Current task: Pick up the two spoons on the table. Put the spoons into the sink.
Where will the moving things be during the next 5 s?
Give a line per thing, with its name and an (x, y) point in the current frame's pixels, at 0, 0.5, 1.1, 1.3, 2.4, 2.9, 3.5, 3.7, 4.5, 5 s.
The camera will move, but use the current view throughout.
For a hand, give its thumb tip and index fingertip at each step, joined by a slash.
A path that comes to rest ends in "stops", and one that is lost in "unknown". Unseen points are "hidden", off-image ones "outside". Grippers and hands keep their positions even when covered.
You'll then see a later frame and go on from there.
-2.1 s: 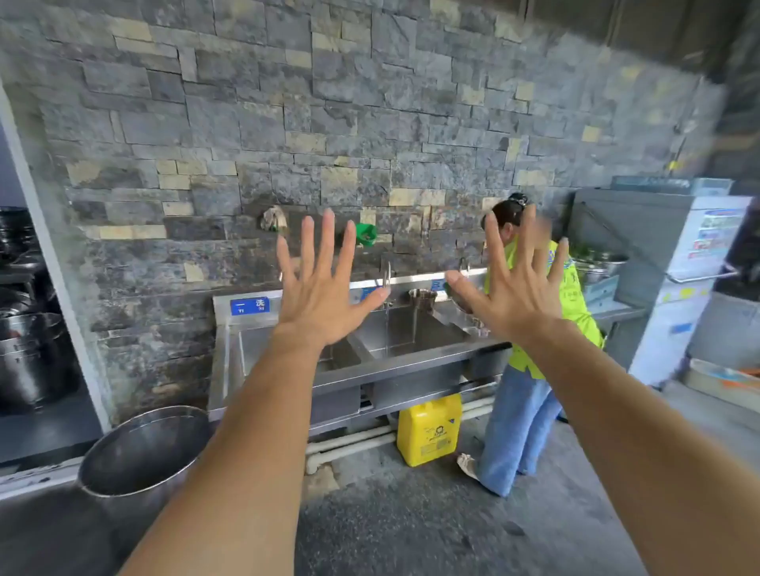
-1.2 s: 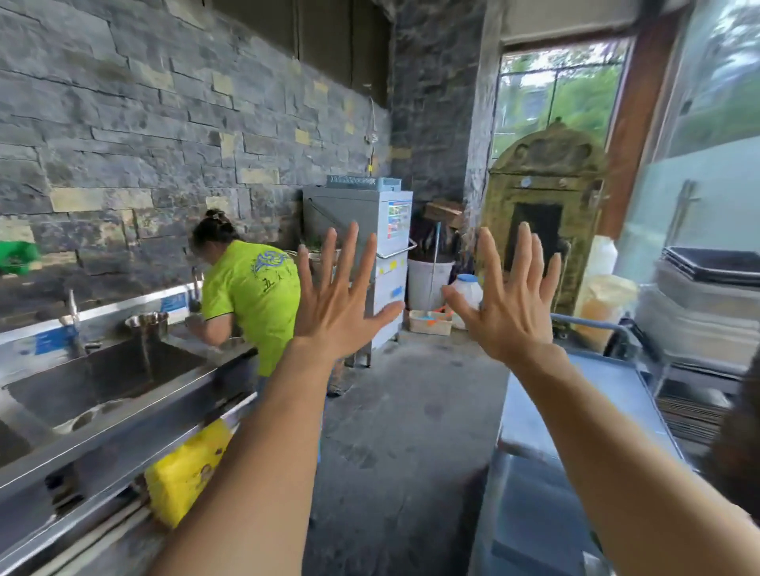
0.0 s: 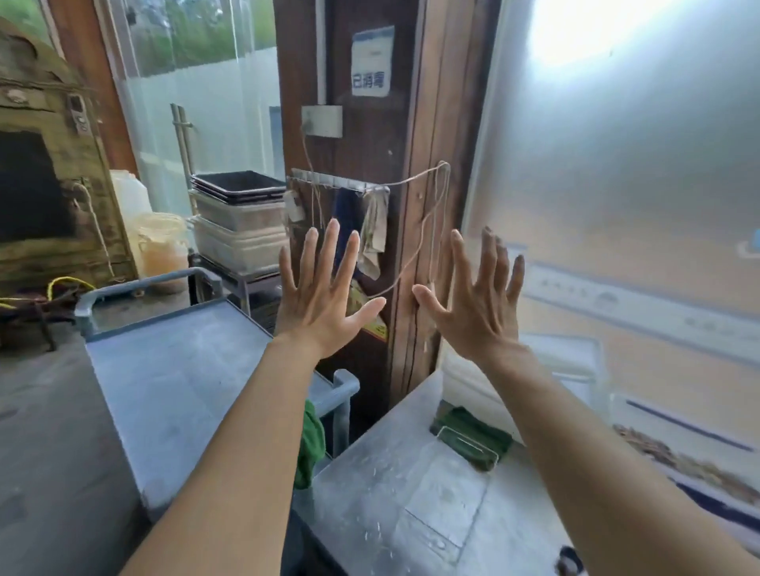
left hand: (380, 298)/(350, 234) (526, 412)/(510, 356) outside/(560, 561) outside/(562, 572) outside outside outside outside unknown
right hand: (419, 289)/(457, 233) (586, 418)/(629, 379) outside outside outside outside outside outside unknown

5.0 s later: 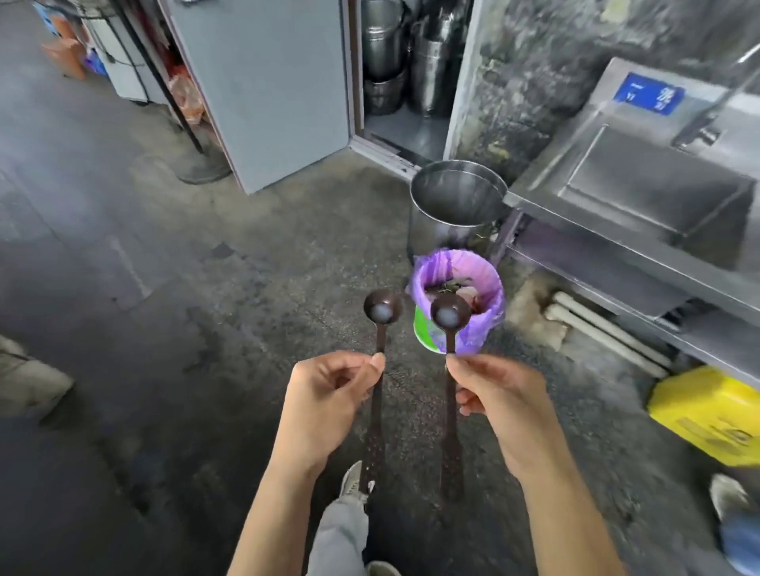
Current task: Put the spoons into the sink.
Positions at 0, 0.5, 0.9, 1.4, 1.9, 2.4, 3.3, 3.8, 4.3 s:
dark brown long-handled measuring spoon: (378, 392) (414, 290) (492, 276) (624, 249) (665, 210) (669, 145) (656, 144) (609, 170) (571, 194)
dark brown long-handled measuring spoon: (451, 395) (489, 330) (561, 323) (674, 288) (702, 250) (700, 181) (680, 167) (625, 190) (586, 212)
left hand: (380, 356)/(381, 373) (427, 266)/(426, 276) (506, 256)/(502, 266) (634, 231)/(632, 239) (676, 194)/(669, 205) (679, 135)/(671, 147) (655, 140)/(655, 144) (606, 168)/(611, 170) (571, 194)/(569, 197)
right hand: (447, 359)/(443, 361) (499, 293)/(491, 308) (576, 290)/(562, 310) (692, 254)/(677, 279) (717, 225)/(707, 238) (716, 156)/(702, 170) (685, 154)/(682, 154) (628, 183)/(627, 180) (592, 203)/(588, 205)

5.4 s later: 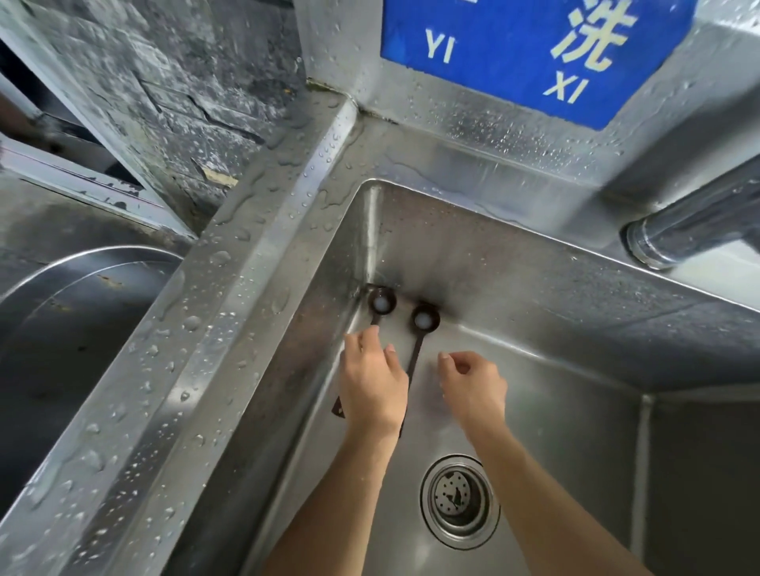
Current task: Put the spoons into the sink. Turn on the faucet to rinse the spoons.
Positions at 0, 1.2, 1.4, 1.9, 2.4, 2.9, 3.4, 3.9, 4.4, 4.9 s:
left hand: (387, 347)/(376, 331) (759, 241)/(725, 149) outside/(739, 201) outside outside outside outside (758, 275)/outside outside (492, 392)/(496, 374)
right hand: (448, 351)/(441, 358) outside/(732, 293) outside outside outside outside outside outside outside (536, 396)/(519, 375)

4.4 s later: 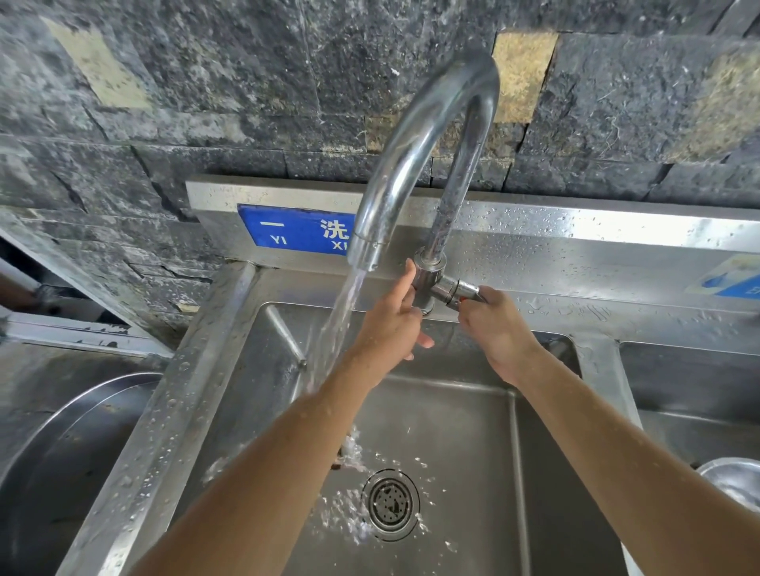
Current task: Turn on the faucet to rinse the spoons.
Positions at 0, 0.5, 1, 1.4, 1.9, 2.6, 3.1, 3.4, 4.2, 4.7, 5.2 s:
dark brown long-handled measuring spoon: (340, 426) (340, 426) (335, 415) (339, 415) (344, 432) (345, 508) (347, 505) (349, 503) (351, 501) stops
left hand: (418, 306)/(411, 252) (359, 407)/(363, 396) (332, 431)/(342, 419) (329, 415)/(338, 405) (350, 415)/(356, 418) (352, 469)/(364, 478) (353, 469)/(361, 462) (353, 472)/(356, 464) (358, 480)/(362, 475) (359, 484)/(364, 483) (364, 475)/(369, 474)
right hand: (466, 310)/(468, 311) (377, 401)/(374, 393) (344, 410)/(345, 412) (343, 410)/(345, 409) (349, 416)/(337, 437) (350, 484)/(331, 500) (357, 478)/(341, 473) (358, 487)/(338, 482) (353, 517)/(330, 505) (356, 512)/(338, 496) (348, 530)/(344, 513)

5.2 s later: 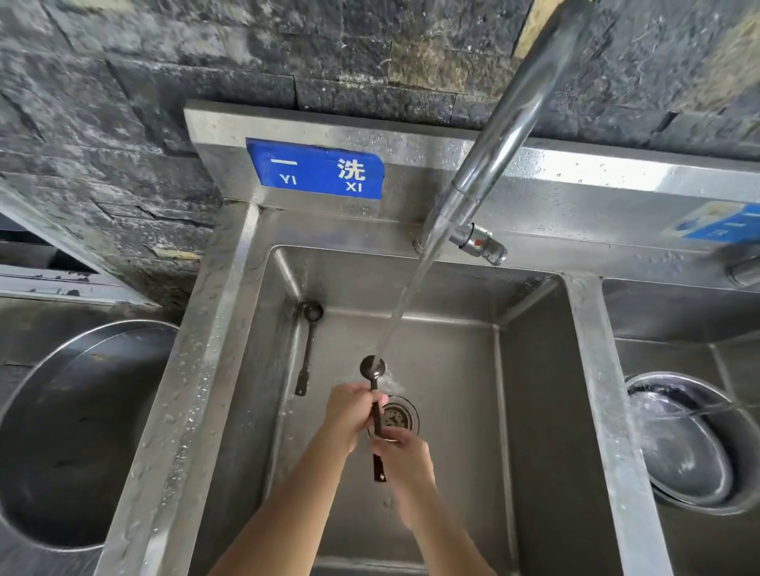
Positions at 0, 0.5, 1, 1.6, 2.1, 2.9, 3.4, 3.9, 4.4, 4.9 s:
dark brown long-handled measuring spoon: (376, 418) (373, 422) (370, 338) (365, 317) (374, 414) (373, 426) (376, 396) (368, 334) (370, 313) (371, 398)
left hand: (381, 400)/(385, 399) (376, 408)/(382, 405) (370, 322)/(373, 312) (371, 302)/(371, 291) (381, 400)/(383, 396) (373, 404)/(375, 403) (376, 387)/(379, 385) (369, 331)/(373, 323) (377, 303)/(376, 296) (374, 379)/(381, 377)
right hand: (374, 443)/(369, 431) (367, 483)/(365, 490) (374, 391)/(365, 387) (371, 365)/(362, 364) (366, 452)/(360, 460) (373, 426)/(360, 433) (386, 417)/(367, 409) (380, 382)/(373, 395) (374, 350)/(372, 352) (366, 431)/(365, 425)

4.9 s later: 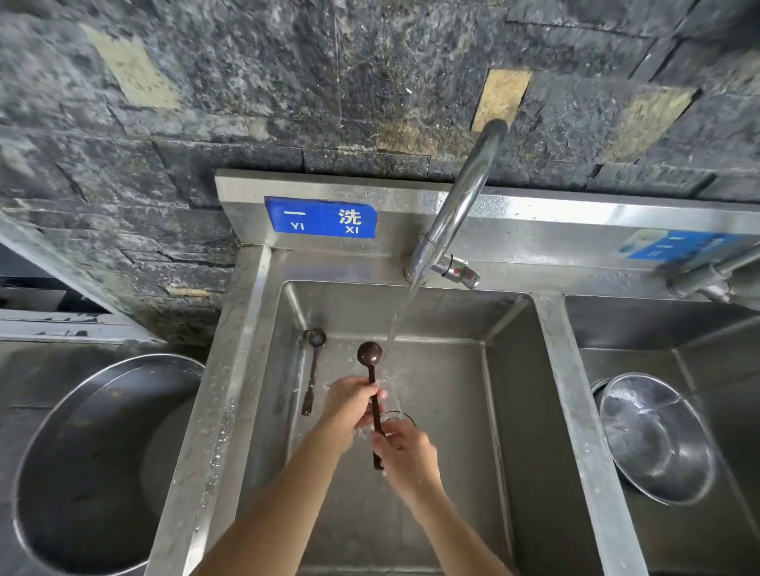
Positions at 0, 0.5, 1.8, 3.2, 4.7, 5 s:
dark brown long-handled measuring spoon: (375, 406) (381, 434) (471, 421) (609, 408) (618, 415) (614, 416)
left hand: (377, 390)/(382, 388) (386, 418)/(392, 418) (474, 422)/(476, 417) (588, 414)/(604, 404) (589, 420)/(604, 405) (549, 415)/(559, 400)
right hand: (372, 433)/(371, 430) (377, 469)/(372, 464) (493, 461)/(478, 445) (605, 425)/(602, 427) (595, 420)/(600, 415) (556, 422)/(551, 412)

